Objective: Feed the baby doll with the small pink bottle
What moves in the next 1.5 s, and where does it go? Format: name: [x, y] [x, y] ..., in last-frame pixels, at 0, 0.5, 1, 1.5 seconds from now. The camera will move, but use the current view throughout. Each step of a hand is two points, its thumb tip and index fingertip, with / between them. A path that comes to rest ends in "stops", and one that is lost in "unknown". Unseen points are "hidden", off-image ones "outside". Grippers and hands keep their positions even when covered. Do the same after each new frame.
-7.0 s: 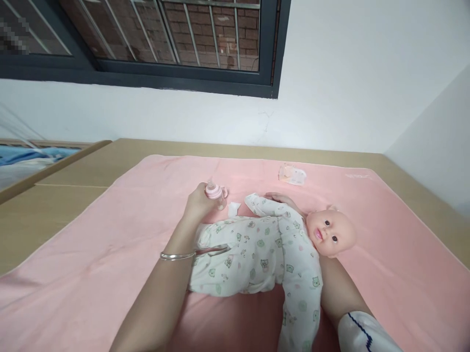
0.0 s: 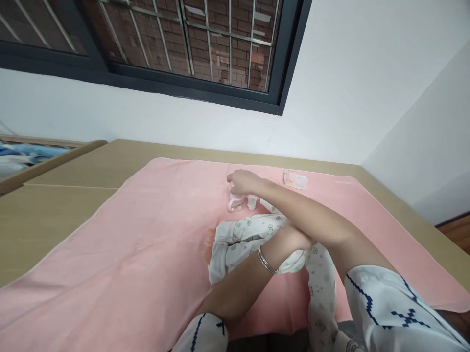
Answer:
small pink baby bottle with handles: [236, 198] [271, 183] [316, 201] [323, 202]
right hand: [236, 191]/[227, 185] [275, 181]/[274, 179] [319, 202]/[317, 194] [331, 182]/[337, 177]

